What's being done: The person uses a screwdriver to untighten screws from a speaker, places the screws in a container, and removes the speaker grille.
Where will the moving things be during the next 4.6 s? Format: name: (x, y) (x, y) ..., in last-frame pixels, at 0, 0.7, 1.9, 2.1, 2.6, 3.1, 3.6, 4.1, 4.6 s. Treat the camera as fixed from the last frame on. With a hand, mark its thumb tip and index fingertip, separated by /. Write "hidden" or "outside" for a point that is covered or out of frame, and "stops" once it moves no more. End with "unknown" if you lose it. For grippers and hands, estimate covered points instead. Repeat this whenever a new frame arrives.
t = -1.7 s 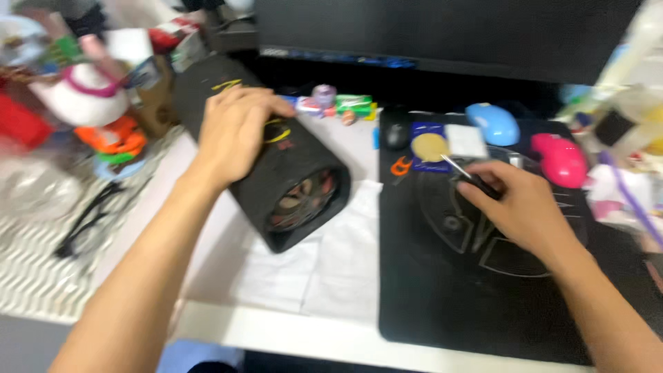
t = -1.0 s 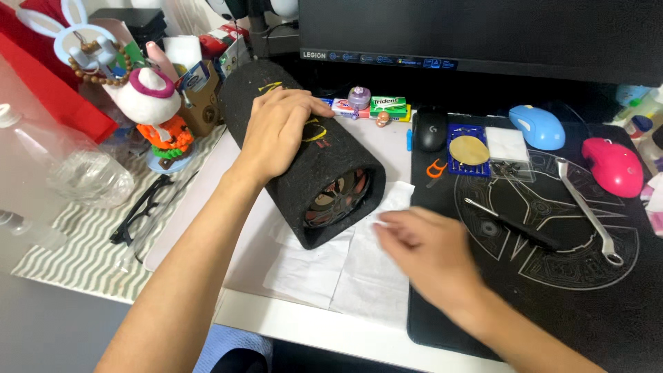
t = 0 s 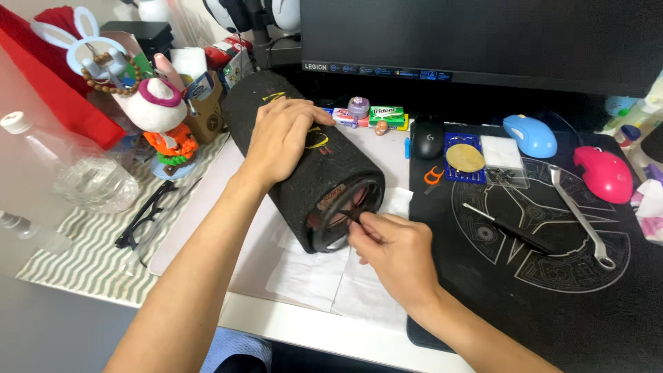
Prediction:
round black speaker grille: (346, 214) (375, 246) (361, 273) (359, 269) (361, 269) (362, 269) (359, 275) stops
left hand: (305, 114)/(333, 125) (302, 113)/(332, 126) (285, 160)/(287, 152) (322, 224)/(273, 169) (308, 241)/(267, 173) (310, 247)/(274, 182) (309, 251)/(274, 184) (308, 251)/(275, 183) (312, 247)/(274, 184)
right hand: (354, 228)/(358, 231) (382, 251)/(394, 268) (363, 268)/(374, 262) (362, 266)/(374, 262) (364, 269)/(374, 264) (358, 256)/(365, 252) (323, 234)/(323, 237) (323, 234)/(324, 236) (388, 239)/(381, 234)

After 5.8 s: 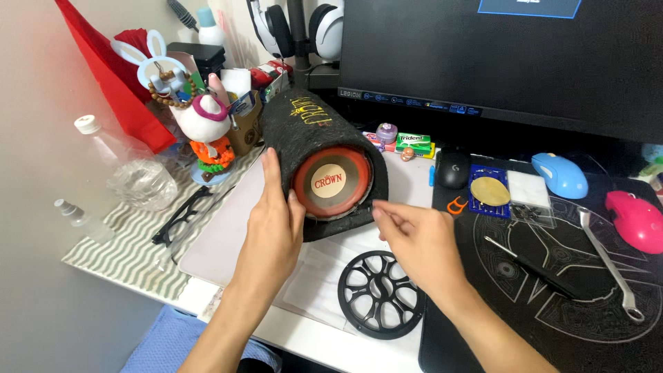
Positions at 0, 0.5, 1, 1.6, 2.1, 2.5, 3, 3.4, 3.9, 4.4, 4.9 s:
black Crown speaker enclosure: (322, 162) (321, 163) (323, 164) (319, 164) (322, 169) (321, 170) (319, 171) (321, 174) (318, 179) (315, 167) (311, 167)
red-rimmed speaker driver: (331, 182) (332, 181) (334, 183) (334, 187) (340, 209) (342, 210) (346, 217) (358, 225) (357, 233) (359, 237) (369, 244)
left hand: (294, 199)/(272, 150) (293, 197)/(276, 149) (295, 202)/(277, 154) (286, 200)/(266, 153) (300, 216)/(276, 170) (301, 219)/(276, 172) (302, 223)/(279, 173) (311, 230)/(292, 178) (307, 240)/(296, 189) (296, 212)/(279, 165) (285, 207)/(270, 161)
right hand: (379, 218)/(374, 210) (371, 197)/(371, 193) (372, 201)/(374, 194) (372, 211)/(376, 204) (376, 228)/(377, 227) (376, 232)/(378, 226) (378, 236)/(379, 232) (387, 243)/(386, 238) (385, 248)/(383, 244) (387, 243)/(381, 239) (403, 252)/(391, 240)

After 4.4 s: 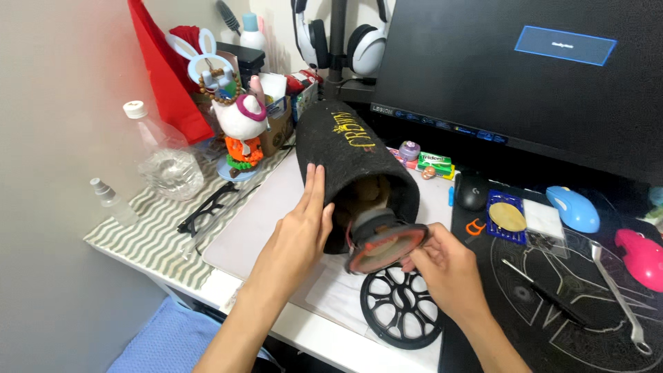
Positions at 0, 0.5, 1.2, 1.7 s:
red-rimmed speaker driver: (385, 246) (394, 254) (406, 252) (422, 262)
left hand: (333, 214)/(322, 168) (324, 209)/(314, 164) (317, 176)/(308, 139) (323, 180)/(313, 143)
right hand: (414, 254)/(408, 250) (428, 265)/(417, 252) (438, 279)/(426, 270) (449, 287)/(439, 282)

